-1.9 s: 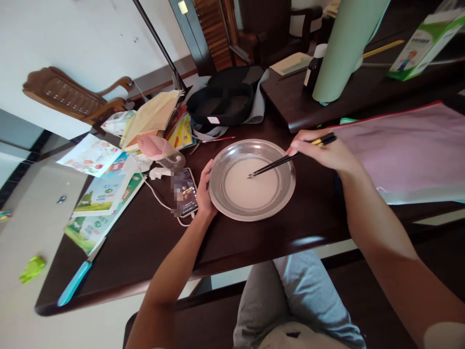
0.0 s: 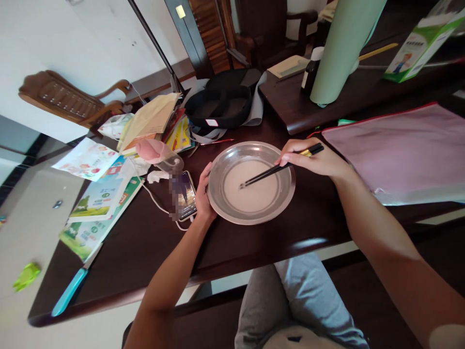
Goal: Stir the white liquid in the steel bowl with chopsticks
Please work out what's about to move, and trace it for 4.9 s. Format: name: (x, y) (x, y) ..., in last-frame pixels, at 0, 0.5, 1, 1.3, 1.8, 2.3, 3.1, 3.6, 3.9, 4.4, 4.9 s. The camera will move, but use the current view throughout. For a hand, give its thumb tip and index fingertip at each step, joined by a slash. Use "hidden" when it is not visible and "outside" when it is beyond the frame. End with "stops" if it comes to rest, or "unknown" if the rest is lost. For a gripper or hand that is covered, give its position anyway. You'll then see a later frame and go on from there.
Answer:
pair of black chopsticks with gold bands: (282, 167) (291, 159) (303, 157) (291, 159) (306, 156) (301, 165) (298, 166) (284, 168) (298, 166) (285, 170) (288, 162)
right hand: (279, 155)/(287, 166) (284, 148)/(289, 161) (288, 141)/(294, 160) (284, 148)/(290, 161) (290, 140)/(296, 159) (291, 148)/(296, 165) (286, 150)/(293, 166) (280, 157)/(288, 168) (285, 150)/(293, 166) (280, 159)/(287, 169) (282, 151)/(288, 163)

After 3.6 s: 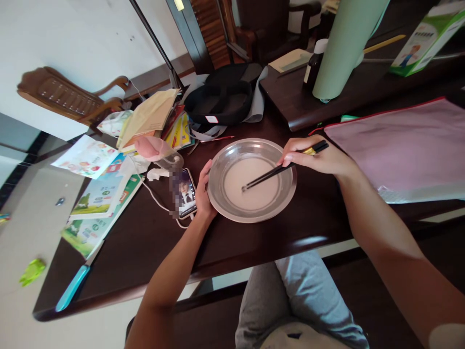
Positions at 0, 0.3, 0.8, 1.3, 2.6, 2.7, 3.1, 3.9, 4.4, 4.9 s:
pair of black chopsticks with gold bands: (286, 166) (300, 164) (286, 168) (289, 159) (306, 155) (297, 165) (296, 166) (299, 163) (287, 165) (289, 157)
right hand: (282, 155)/(290, 166) (286, 146)/(295, 164) (281, 156)/(289, 167) (283, 148)/(289, 161) (291, 138)/(297, 158) (286, 149)/(293, 165) (284, 150)/(294, 165) (286, 146)/(295, 162) (281, 152)/(290, 164) (283, 146)/(290, 159)

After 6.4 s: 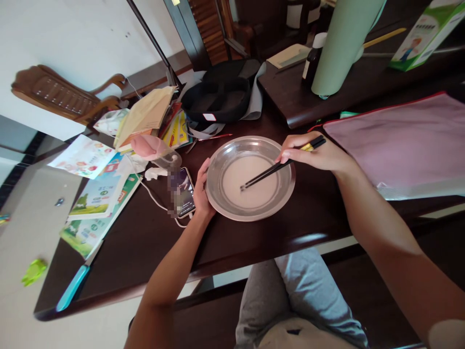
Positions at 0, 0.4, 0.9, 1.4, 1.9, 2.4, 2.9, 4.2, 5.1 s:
pair of black chopsticks with gold bands: (283, 164) (284, 164) (283, 158) (297, 150) (303, 155) (292, 163) (281, 165) (285, 157) (298, 150)
right hand: (278, 152)/(286, 162) (279, 151)/(286, 162) (280, 149)/(286, 159) (285, 138)/(292, 154) (285, 140)/(295, 156) (282, 147)/(290, 162) (277, 153)/(285, 164) (279, 147)/(286, 159) (285, 136)/(294, 153)

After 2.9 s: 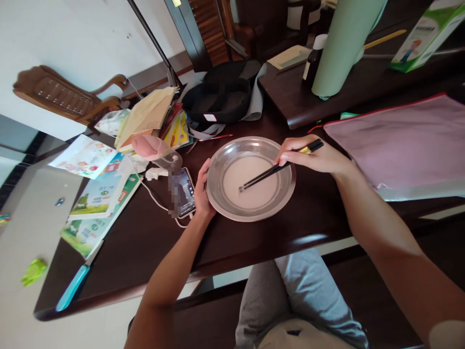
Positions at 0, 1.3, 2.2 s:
pair of black chopsticks with gold bands: (281, 166) (285, 158) (299, 151)
right hand: (278, 154)/(285, 165) (280, 148)/(287, 160) (286, 137)/(294, 154)

